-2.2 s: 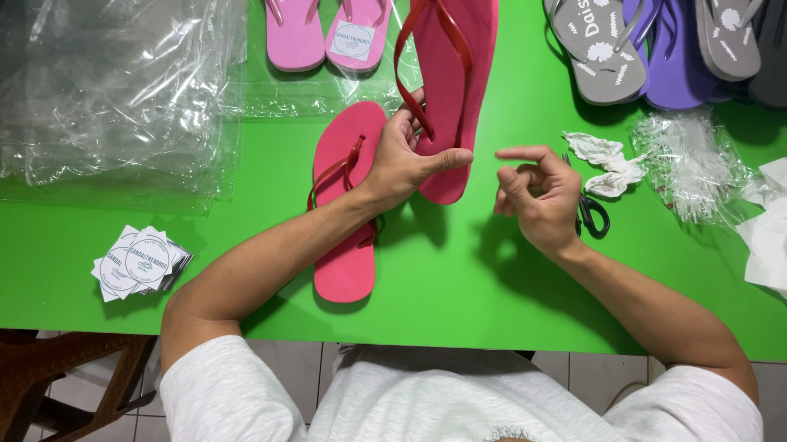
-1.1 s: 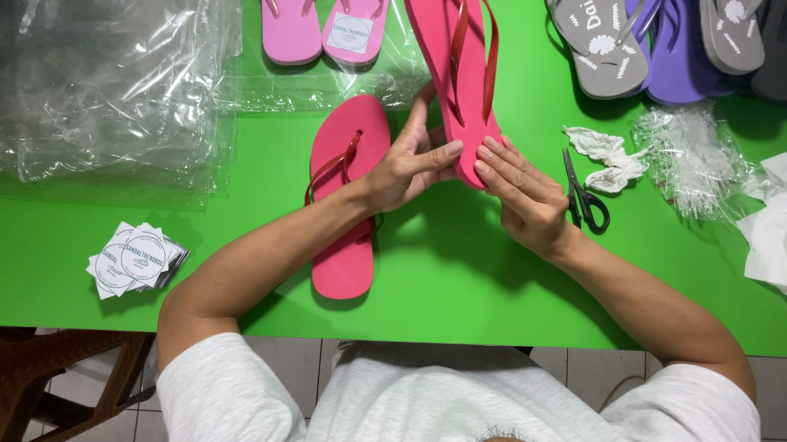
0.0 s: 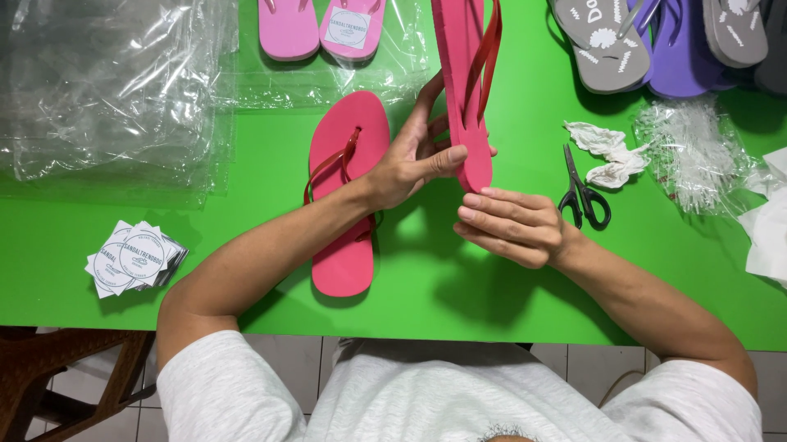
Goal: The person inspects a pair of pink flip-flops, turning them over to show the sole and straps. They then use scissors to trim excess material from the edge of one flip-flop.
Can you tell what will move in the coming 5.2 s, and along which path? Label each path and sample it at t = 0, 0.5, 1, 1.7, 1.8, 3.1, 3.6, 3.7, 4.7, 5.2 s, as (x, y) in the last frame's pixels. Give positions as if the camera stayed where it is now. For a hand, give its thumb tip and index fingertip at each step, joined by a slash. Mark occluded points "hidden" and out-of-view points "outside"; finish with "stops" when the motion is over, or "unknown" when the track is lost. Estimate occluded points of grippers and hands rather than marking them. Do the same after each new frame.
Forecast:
pink flip-flop with red straps and size sticker: (464, 69) (460, 71) (474, 67) (505, 78) (503, 84) (467, 135) (462, 145) (461, 145) (460, 133) (459, 131)
left hand: (464, 154)/(449, 69) (449, 150)/(457, 95) (454, 130)/(458, 100) (471, 150)/(475, 129) (469, 150)/(470, 133) (452, 166)/(426, 60) (464, 160)/(430, 63) (463, 154)/(434, 63) (457, 134)/(432, 72) (455, 127)/(429, 64)
right hand: (457, 226)/(459, 228) (469, 215)/(447, 196) (489, 176)/(510, 129) (492, 162)/(532, 105) (490, 164)/(520, 113) (459, 222)/(497, 153) (456, 251)/(492, 150) (457, 253)/(489, 151) (478, 196)/(511, 129) (468, 193)/(511, 117)

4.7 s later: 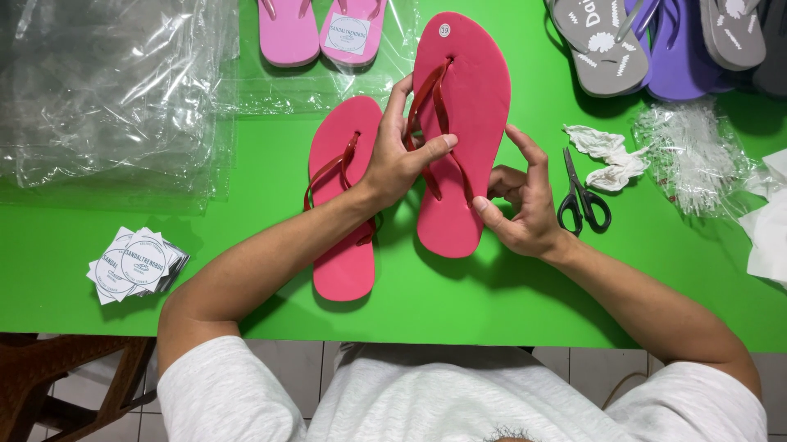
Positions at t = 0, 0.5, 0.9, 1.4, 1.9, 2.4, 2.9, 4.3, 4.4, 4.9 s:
pink flip-flop with red straps and size sticker: (459, 135) (458, 133) (455, 133) (454, 132) (465, 121) (471, 127) (451, 131) (465, 180) (471, 186) (464, 179)
left hand: (456, 135)/(430, 74) (453, 129)/(427, 67) (450, 128)/(424, 69) (448, 127)/(421, 71) (455, 122)/(419, 63) (472, 177)/(428, 66) (454, 160)/(434, 68) (453, 186)/(482, 107) (464, 208)/(493, 113) (456, 181)/(484, 105)
right hand: (477, 197)/(510, 130) (467, 195)/(509, 119) (471, 192)/(511, 121) (471, 194)/(511, 125) (479, 182)/(518, 113) (462, 215)/(497, 149) (445, 257)/(449, 196) (473, 208)/(502, 110) (467, 218)/(502, 117) (477, 200)/(507, 99)

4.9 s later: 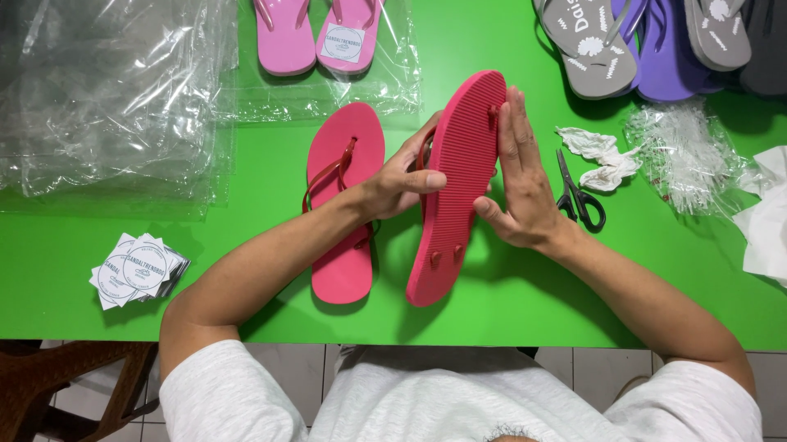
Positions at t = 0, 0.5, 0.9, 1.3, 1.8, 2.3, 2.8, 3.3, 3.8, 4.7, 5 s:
pink flip-flop with red straps and size sticker: (457, 184) (437, 145) (433, 142) (419, 120) (427, 112) (445, 104) (473, 96) (477, 97) (490, 102) (514, 112) (506, 131)
left hand: (449, 185)/(475, 112) (429, 134)/(417, 74) (419, 122)/(407, 73) (422, 124)/(357, 61) (443, 141)/(373, 60) (437, 139)/(398, 57) (466, 162)/(433, 89) (458, 158)/(433, 93) (459, 153)/(459, 97) (478, 193)/(480, 103) (467, 203)/(478, 129)
right hand: (471, 204)/(498, 106) (439, 287)/(445, 203) (465, 213)/(473, 195) (464, 192)/(486, 162) (474, 196)/(474, 176) (488, 180)/(495, 147) (503, 155)/(516, 122) (480, 163)/(488, 130) (516, 143)/(505, 124) (549, 130)/(529, 149) (532, 140)/(608, 26)

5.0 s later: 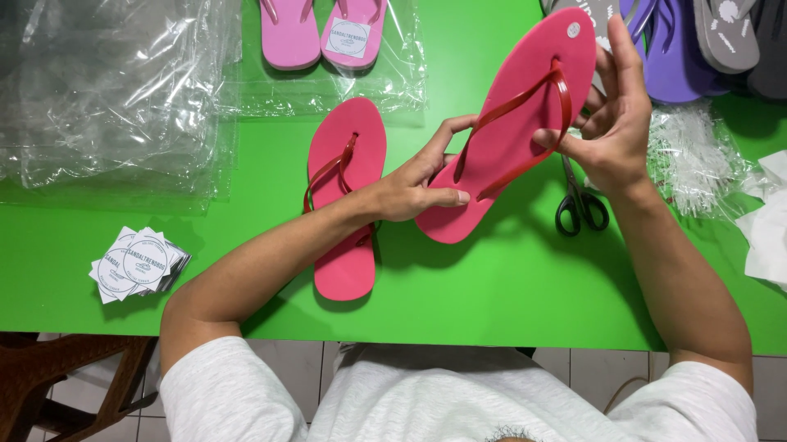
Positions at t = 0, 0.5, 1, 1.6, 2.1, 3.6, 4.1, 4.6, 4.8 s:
pink flip-flop with red straps and size sticker: (513, 125) (531, 149) (529, 149) (530, 156) (534, 145) (515, 118) (497, 134) (504, 111) (490, 114)
left hand: (472, 197)/(484, 123) (471, 211)/(501, 140) (471, 208)/(502, 137) (470, 212)/(505, 144) (470, 207)/(500, 137) (477, 165)/(444, 79) (492, 165)/(470, 96) (479, 155)/(465, 164) (472, 153)/(477, 151)
right hand: (538, 135)/(619, 20) (612, 71)/(618, 56) (622, 74)/(608, 58) (631, 58)/(618, 99) (615, 97)/(633, 24) (530, 141)/(575, 78) (512, 153)/(550, 90) (519, 136)/(564, 75) (501, 137)/(550, 86)

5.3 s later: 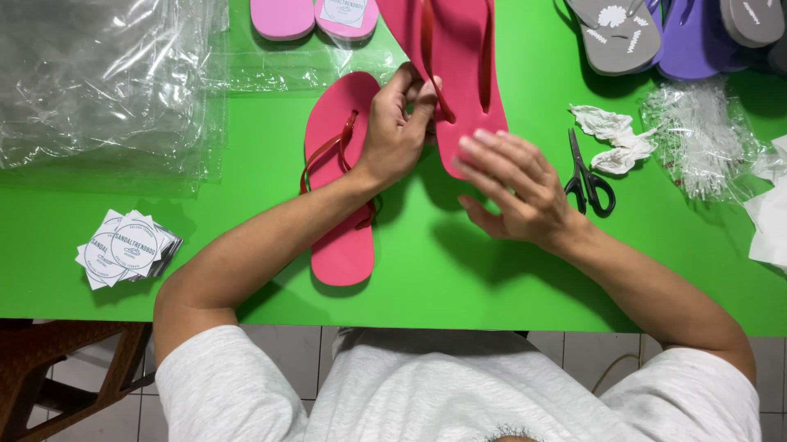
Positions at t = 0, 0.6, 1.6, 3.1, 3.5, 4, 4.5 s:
pink flip-flop with red straps and size sticker: (455, 61) (474, 64) (497, 99) (521, 118) (529, 118) stops
pink flip-flop with red straps: (342, 179) (342, 179) (342, 179) (339, 182) (422, 175) (461, 96) (471, 119)
left hand: (440, 84)/(430, 103) (457, 100)/(446, 114) (466, 117)/(478, 121) (327, 138)/(334, 121) (403, 121)/(420, 111) (426, 47)/outside (442, 108)/(454, 98)
right hand: (460, 193)/(457, 162) (498, 143)/(551, 75) (496, 173)/(495, 91) (534, 97)/(561, 60) (457, 156)/(475, 86) (492, 91)/(505, 76) (481, 110)/(505, 69)

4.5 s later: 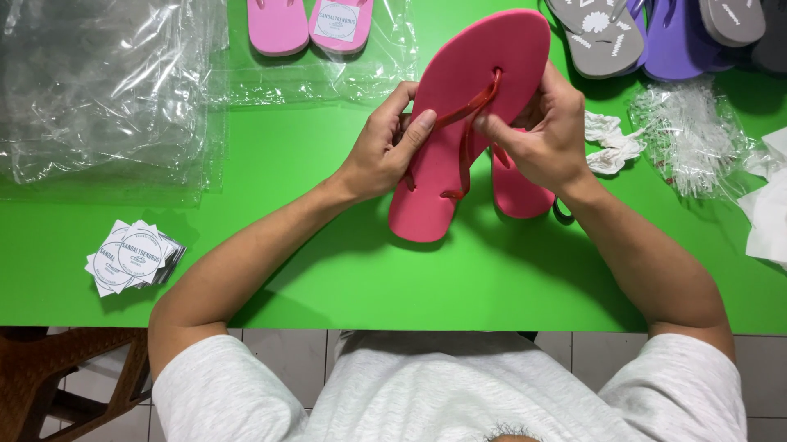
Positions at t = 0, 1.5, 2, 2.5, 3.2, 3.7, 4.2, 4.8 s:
pink flip-flop with red straps: (460, 125) (448, 145) (450, 152) (461, 144) (444, 185) (437, 199) (432, 176) (452, 117)
left hand: (433, 116)/(444, 106) (423, 119)/(437, 111) (428, 130)/(443, 122) (438, 135)/(441, 130) (447, 127)/(440, 111) (424, 112)/(429, 140) (423, 100)/(425, 99) (409, 107)/(483, 132)
right hand: (471, 116)/(493, 77) (511, 98)/(536, 13) (524, 73)/(518, 47) (558, 49)/(531, 24) (479, 108)/(478, 74) (480, 120)/(471, 84) (455, 140)/(453, 118) (486, 91)/(503, 56)

